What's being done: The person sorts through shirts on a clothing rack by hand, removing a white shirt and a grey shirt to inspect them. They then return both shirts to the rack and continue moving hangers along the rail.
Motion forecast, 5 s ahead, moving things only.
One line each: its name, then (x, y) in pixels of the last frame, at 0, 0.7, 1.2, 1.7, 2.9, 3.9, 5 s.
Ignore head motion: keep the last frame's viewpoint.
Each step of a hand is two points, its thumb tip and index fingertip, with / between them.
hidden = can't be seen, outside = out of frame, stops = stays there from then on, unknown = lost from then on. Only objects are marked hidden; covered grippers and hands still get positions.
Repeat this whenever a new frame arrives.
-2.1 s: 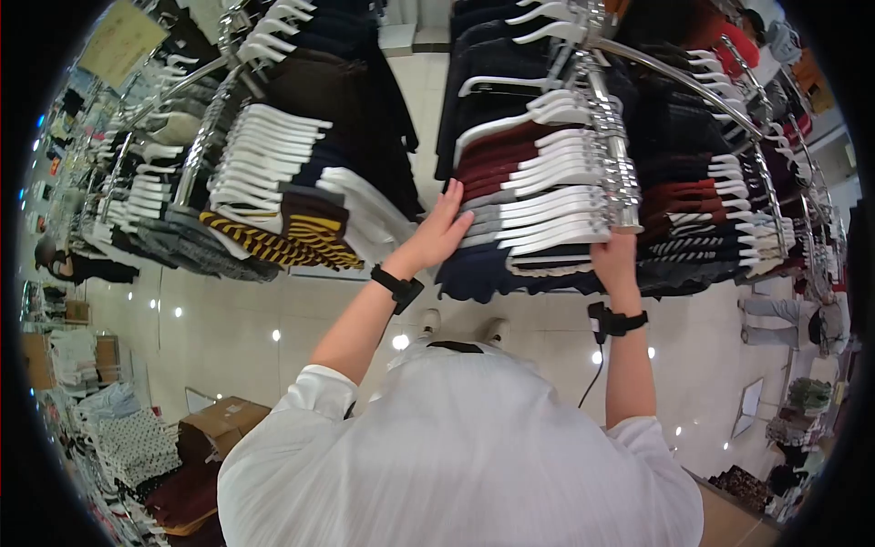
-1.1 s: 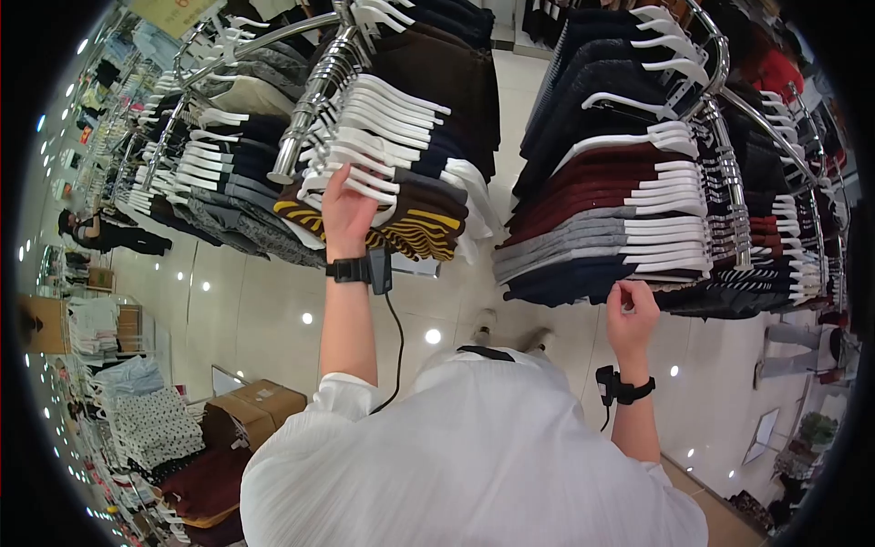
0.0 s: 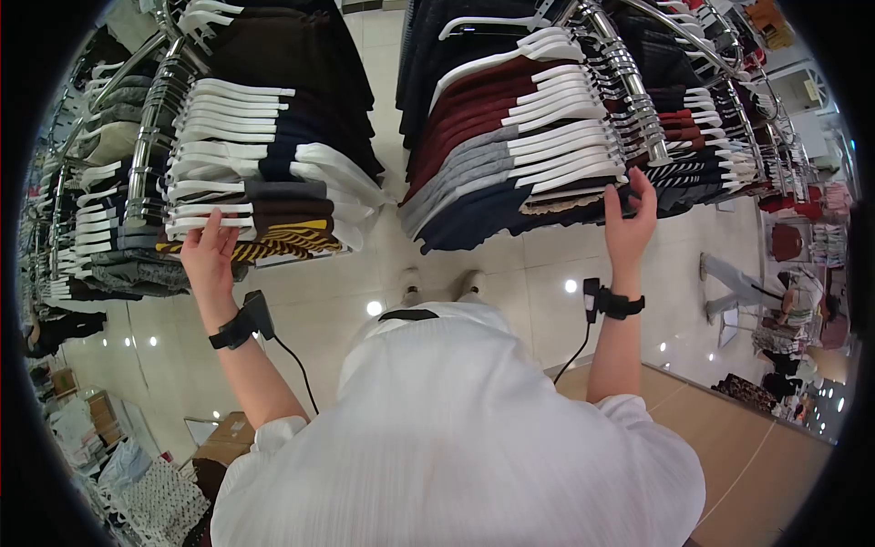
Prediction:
navy ruffled top on white hanger: (526, 208) (530, 202) (536, 214) (529, 206) (539, 208) (550, 207) (603, 258)
left hand: (216, 212)/(214, 208) (222, 227)/(218, 225) (222, 234)/(218, 227) (224, 238)/(225, 237) (412, 213)/(408, 199) (479, 217)/(475, 198) (524, 209)/(526, 179)
right hand: (612, 187)/(632, 171) (611, 173)/(622, 156) (615, 180)/(625, 163) (611, 174)/(623, 162) (622, 192)/(629, 180) (647, 199)/(653, 183) (677, 258)/(690, 251)

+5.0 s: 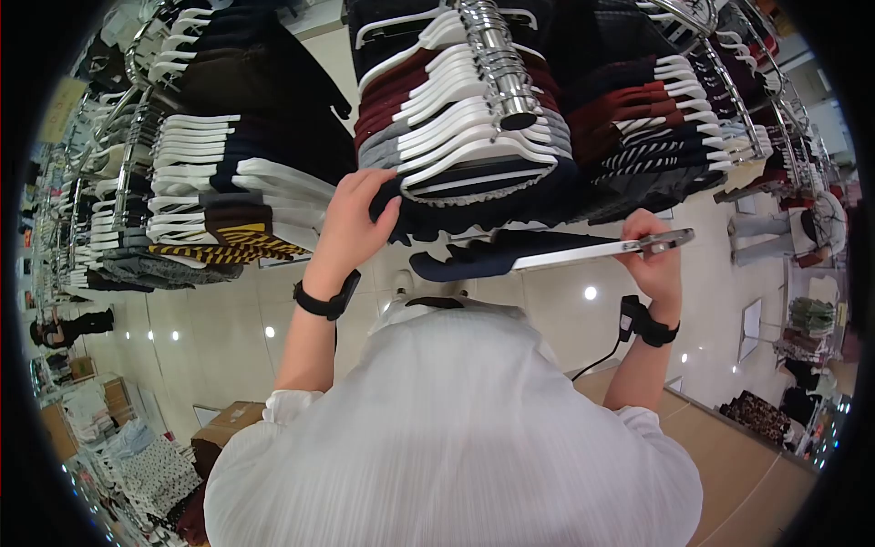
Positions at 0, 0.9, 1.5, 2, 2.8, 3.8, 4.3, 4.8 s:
navy ruffled top on white hanger: (520, 253) (664, 279) (630, 238) (494, 211) (479, 174) hidden hidden hidden
navy ruffled top on white hanger: (472, 198) (497, 205) (479, 309) (470, 301) (508, 245) (493, 204) (489, 203) (472, 200)
left hand: (394, 203)/(393, 172) (448, 180)/(448, 182) (382, 298)/(394, 286) (383, 303)/(387, 296) (459, 223)/(467, 221) (466, 180)/(467, 178) (455, 179)/(439, 166) (409, 198)/(364, 155)
right hand: (615, 252)/(630, 242) (723, 280)/(733, 276) (682, 225)/(695, 217) (532, 166)/(548, 153) (596, 188)/(590, 158) (618, 233)/(618, 207) (615, 227)/(616, 206) (547, 203)/(580, 156)

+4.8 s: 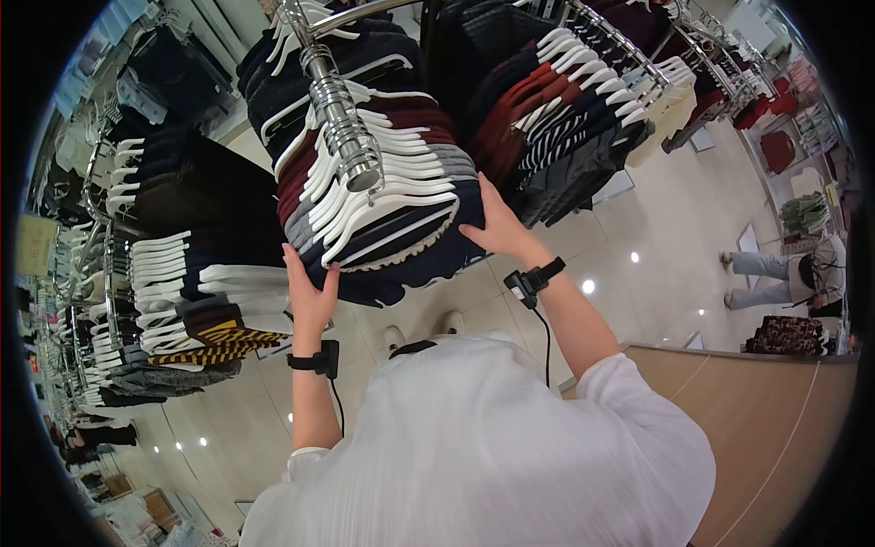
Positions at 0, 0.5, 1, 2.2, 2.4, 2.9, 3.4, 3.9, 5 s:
left hand: (335, 267)/(288, 241) (341, 268)/(293, 246) (340, 274)/(293, 246) (328, 262)/(325, 259) (359, 269)/(357, 273) (500, 225)/(496, 229) (542, 196)/(540, 198) (534, 119)/(509, 102) (543, 131)/(509, 114)
right hand: (462, 228)/(479, 171) (470, 218)/(488, 159) (459, 219)/(477, 161) (526, 243)/(526, 236) (542, 240)/(541, 232) (626, 204)/(625, 198) (651, 147)/(656, 133) (630, 124)/(637, 89) (623, 70)/(613, 62)

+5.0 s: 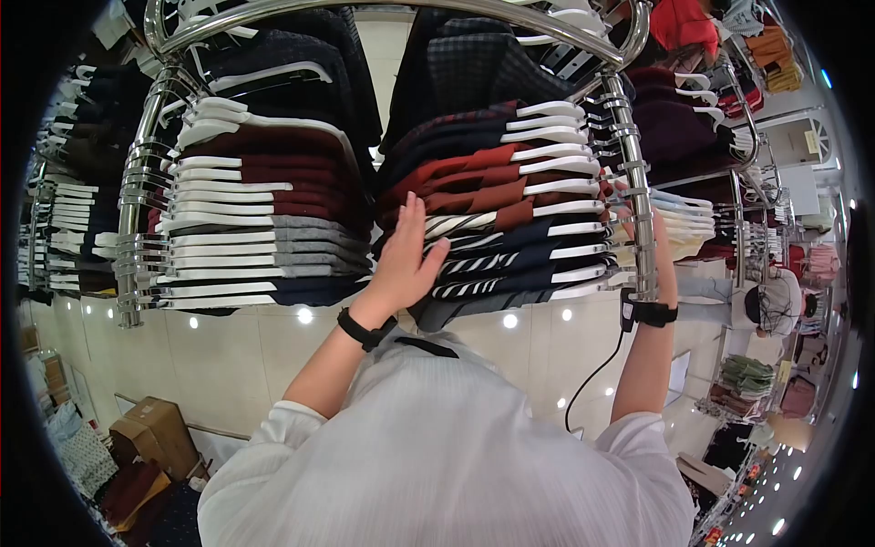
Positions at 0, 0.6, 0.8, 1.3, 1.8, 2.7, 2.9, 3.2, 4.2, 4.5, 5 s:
grey striped top on white hanger: (506, 302) (506, 302) (506, 302) (506, 302) (506, 302) (506, 302) (506, 302) (506, 302) (503, 290) (501, 293) (492, 282)
left hand: (444, 246)/(418, 199) (447, 205)/(430, 186) (441, 197)/(420, 161) (463, 212)/(452, 172) (453, 227)/(442, 185) unknown
right hand: (618, 213)/(615, 190) (607, 207)/(606, 186) (606, 204)/(604, 180) (607, 209)/(606, 181) (609, 206)/(603, 194) (603, 166)/(594, 150) (611, 166)/(596, 153) (619, 212)/(614, 191) (601, 295)/(612, 281) (594, 294)/(607, 277) (591, 294)/(602, 283)

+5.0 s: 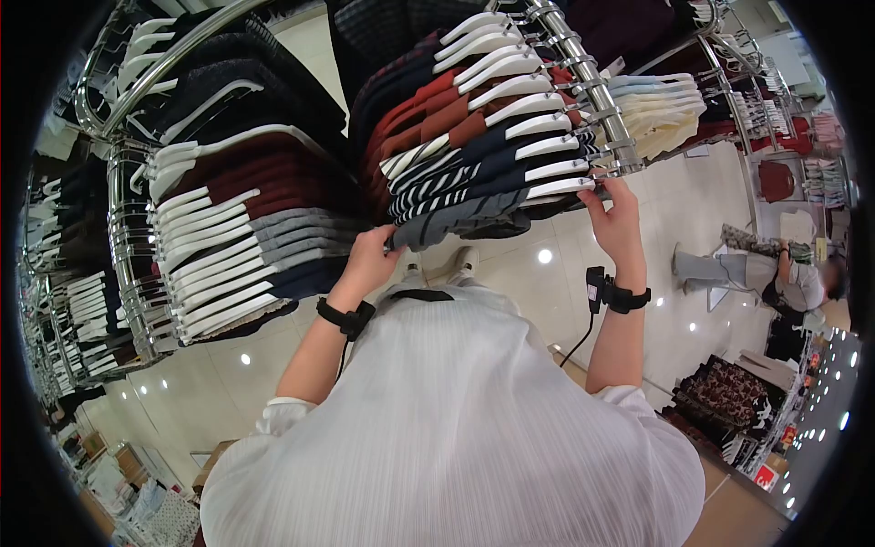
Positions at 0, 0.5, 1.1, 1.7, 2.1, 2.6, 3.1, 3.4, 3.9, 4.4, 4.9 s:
grey striped top on white hanger: (485, 213) (475, 212) (472, 213) (482, 214) (476, 217) (464, 222) stops
left hand: (403, 247)/(400, 234) (407, 256)/(402, 249) (430, 280)/(411, 256) (409, 337)/(390, 320) (330, 361)/(317, 349) unknown
right hand: (582, 192)/(590, 177) (590, 202)/(598, 181) (591, 230)/(603, 188) (589, 207)/(610, 166) (571, 200)/(589, 162) (556, 198)/(590, 159) (556, 201)/(591, 161) (555, 203)/(590, 160) (555, 203)/(586, 162) (578, 223)/(589, 205) (419, 283)/(418, 274)

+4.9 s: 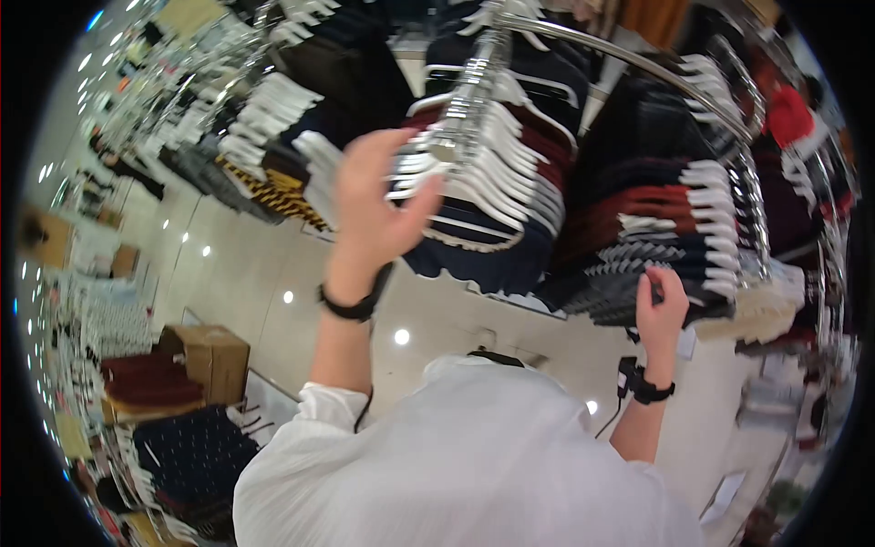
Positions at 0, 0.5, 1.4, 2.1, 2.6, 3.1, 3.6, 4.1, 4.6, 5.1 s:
left hand: (431, 180)/(411, 133) (465, 197)/(437, 156) (475, 179)/(435, 154) (473, 178)/(433, 156) (483, 176)/(441, 154) (480, 176)/(436, 149) (481, 181)/(439, 158) (477, 191)/(439, 166) (475, 203)/(441, 167) (356, 258)/(340, 232)
right hand: (648, 279)/(651, 272) (609, 276)/(613, 270) (639, 294)/(641, 287) (648, 299)/(651, 291) (647, 305)/(650, 297) (648, 311)/(650, 304) (651, 311)/(653, 304) (640, 304)/(642, 298) (601, 285)/(602, 276) (493, 238)/(500, 210)

